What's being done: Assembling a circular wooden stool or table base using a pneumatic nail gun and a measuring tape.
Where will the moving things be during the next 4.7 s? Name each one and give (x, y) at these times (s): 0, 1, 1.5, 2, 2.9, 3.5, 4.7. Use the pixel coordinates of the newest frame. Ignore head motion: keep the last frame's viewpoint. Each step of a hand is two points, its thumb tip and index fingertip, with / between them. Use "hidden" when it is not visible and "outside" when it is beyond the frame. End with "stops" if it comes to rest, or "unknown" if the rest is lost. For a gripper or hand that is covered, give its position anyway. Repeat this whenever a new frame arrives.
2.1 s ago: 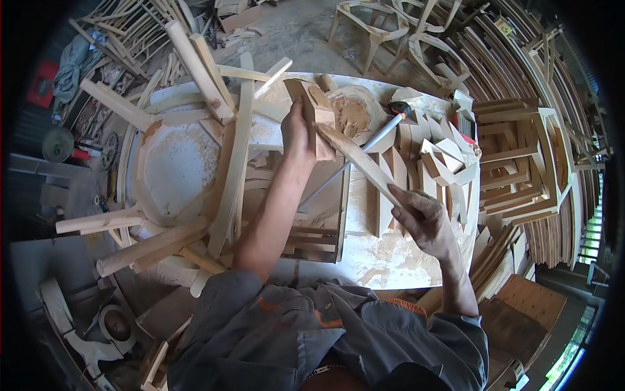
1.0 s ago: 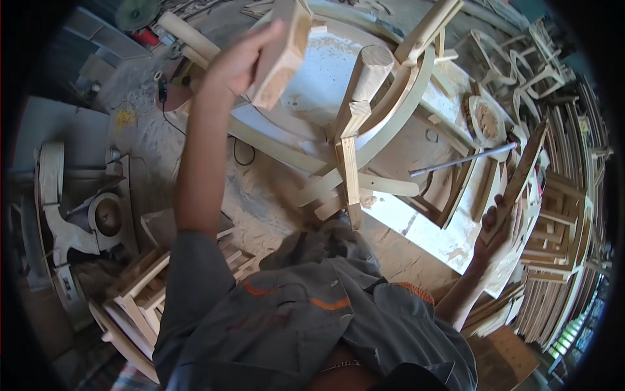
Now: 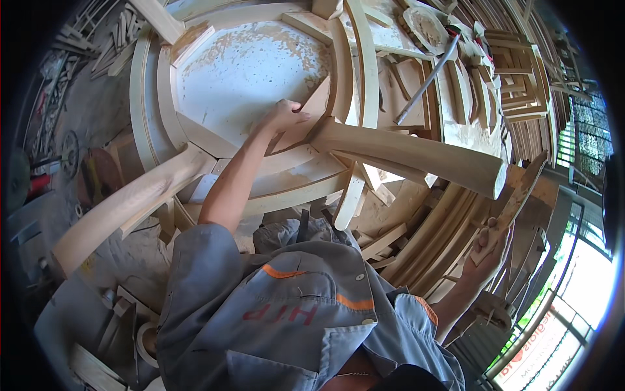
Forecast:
angled wooden corner block: (205, 137) (205, 137) (205, 137) (205, 137) (216, 145) (208, 132) hidden
flat wooden glue stick: (513, 205) (506, 198) (491, 214) (489, 174) (499, 117) (501, 155) (442, 43)
left hand: (308, 117)/(299, 116) (318, 122)/(305, 119) (315, 121)/(303, 114) (322, 112)/(305, 114) (212, 129)/(182, 127) (204, 122)/(176, 128) unknown
right hand: (508, 230)/(504, 216) (502, 222)/(502, 205) (497, 221)/(493, 211) (491, 190)/(489, 178) (498, 135)/(493, 125) (501, 171)/(498, 161) (451, 51)/(446, 49)

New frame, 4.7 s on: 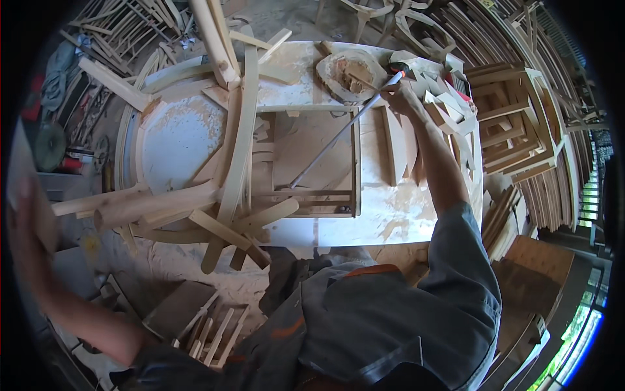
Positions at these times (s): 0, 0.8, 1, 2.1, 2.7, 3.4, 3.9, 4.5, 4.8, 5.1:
angled wooden corner block: (31, 188) (306, 113) (326, 107) (341, 98) (325, 95) (339, 85) (342, 79) (332, 81) (326, 76) (319, 76)
flat wooden glue stick: (371, 87) (388, 86) (391, 68) (397, 62) (388, 69) (381, 45) (394, 37) (381, 60) (388, 68) (380, 72)
left hand: (27, 186)/(29, 172) (291, 97)/(311, 107) (314, 90)/(331, 103) (335, 76)/(349, 95) (311, 78)/(328, 84) (325, 65)/(342, 74) (333, 58)/(348, 69) (316, 58)/(332, 64) (313, 56)/(327, 64) (303, 56)/(320, 63)
right hand: (381, 94)/(381, 94) (408, 104)/(401, 106) (412, 96)/(399, 99) (415, 115)/(409, 108) (407, 91)/(407, 95) (409, 82)/(399, 85) (424, 85)/(419, 82) (416, 113)/(408, 105) (407, 97)/(406, 97) (403, 91)/(402, 98)

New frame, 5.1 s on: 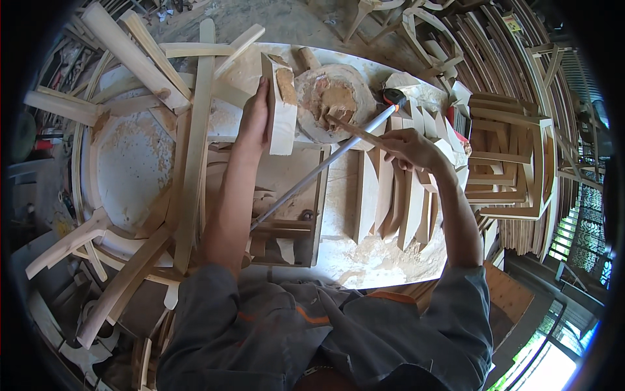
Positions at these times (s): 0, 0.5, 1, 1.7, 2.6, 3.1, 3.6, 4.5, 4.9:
angled wooden corner block: (281, 106) (302, 106) (303, 104) (297, 91) (204, 259) (112, 364) (123, 332) (114, 201) (114, 203)
flat wooden glue stick: (361, 134) (343, 129) (366, 137) (381, 162) (358, 116) (278, 275) hidden hidden hidden
left hand: (261, 79)/(285, 85) (277, 78)/(301, 75) (288, 75)/(308, 78) (270, 67)/(294, 61) (159, 231)/(204, 211) (104, 373)/(104, 353) (126, 332)/(103, 313) (77, 278)/(75, 271) (66, 269)/(64, 260)
right hand: (387, 141)/(384, 145) (376, 178)/(370, 159) (405, 178)/(402, 155) (399, 210)/(398, 185) (373, 126)/(371, 120) (250, 315)/(244, 308) (127, 338)/(119, 329) (116, 205)/(122, 198) (116, 208)/(121, 200)

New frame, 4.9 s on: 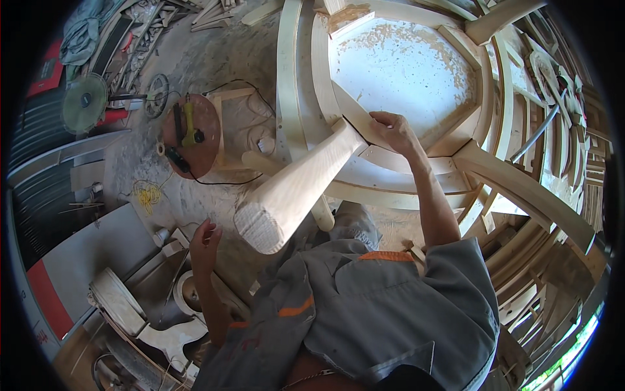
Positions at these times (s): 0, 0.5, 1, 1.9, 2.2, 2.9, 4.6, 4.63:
angled wooden corner block: (359, 117) (364, 115) (374, 135) (369, 132) (367, 129) (373, 135) hidden hidden
left hand: (219, 231)/(208, 218) (224, 146)/(228, 138) (378, 130)/(380, 129) (370, 129)/(372, 125) (372, 133)/(373, 127) (373, 128)/(373, 119) (193, 193)/(196, 195) (193, 186)/(196, 188)
right hand: (374, 122)/(370, 115) (379, 123)/(379, 117) (391, 174)/(391, 182) (390, 167)/(384, 175) (389, 165)/(383, 173) (390, 164)/(384, 173) (402, 240)/(402, 243) (389, 246)/(389, 249)

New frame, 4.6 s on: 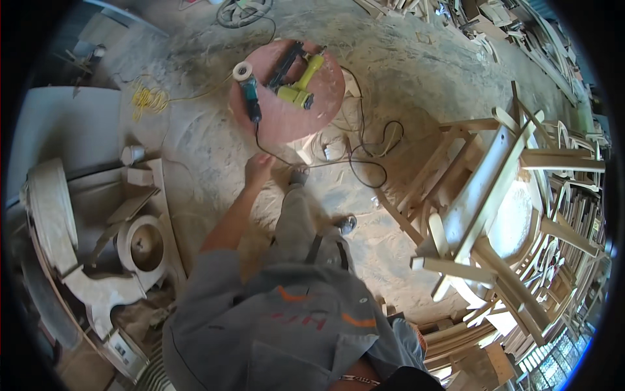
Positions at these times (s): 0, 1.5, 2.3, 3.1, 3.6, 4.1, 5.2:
angled wooden corner block: hidden hidden hidden (484, 252) (483, 253) (483, 253) (502, 246)
green pneumatic nail gun: (298, 78) (352, 281) (519, 329) (501, 261) (502, 268) (497, 270) (496, 237)
thin pale air hose: hidden hidden (466, 384) (491, 324) (491, 310) (481, 303) hidden
left hand: (275, 156)/(272, 158) (408, 313)/(417, 304) (515, 234)/(514, 226) (479, 251)/(479, 243) (476, 253)/(478, 246) (477, 252)/(478, 246) (493, 236)/(496, 222)
right hand: (416, 310)/(412, 311) (359, 327)/(365, 322) (523, 344)/(523, 343) (524, 250)/(518, 253) (520, 255)/(514, 260) (516, 258)/(508, 262) (523, 234)/(514, 232)

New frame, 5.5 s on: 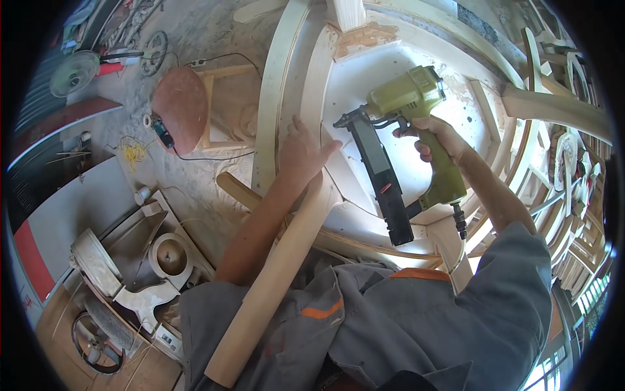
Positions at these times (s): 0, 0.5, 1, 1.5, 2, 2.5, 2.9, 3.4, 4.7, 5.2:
green pneumatic nail gun: (408, 139) (403, 139) (412, 135) (403, 140) (404, 142) (411, 144) (439, 196) (435, 198) hidden (541, 385)
thin pale air hose: hidden hidden hidden hidden hidden hidden hidden hidden (402, 352) (442, 369)
left hand: (333, 145)/(292, 117) (337, 146)/(297, 119) (325, 150)/(291, 115) (328, 154)/(292, 116) (329, 154)/(292, 116) (327, 154)/(291, 118) (235, 327)/(259, 289) (264, 354)/(256, 297) (344, 301)/(346, 294) (402, 291)/(405, 286)
right hand: (416, 119)/(401, 121) (405, 124)/(394, 124) (416, 121)/(404, 121) (410, 126)/(397, 125) (410, 127)/(397, 125) (416, 125)/(408, 130) (444, 178)/(435, 184) (437, 181)/(428, 188) unknown

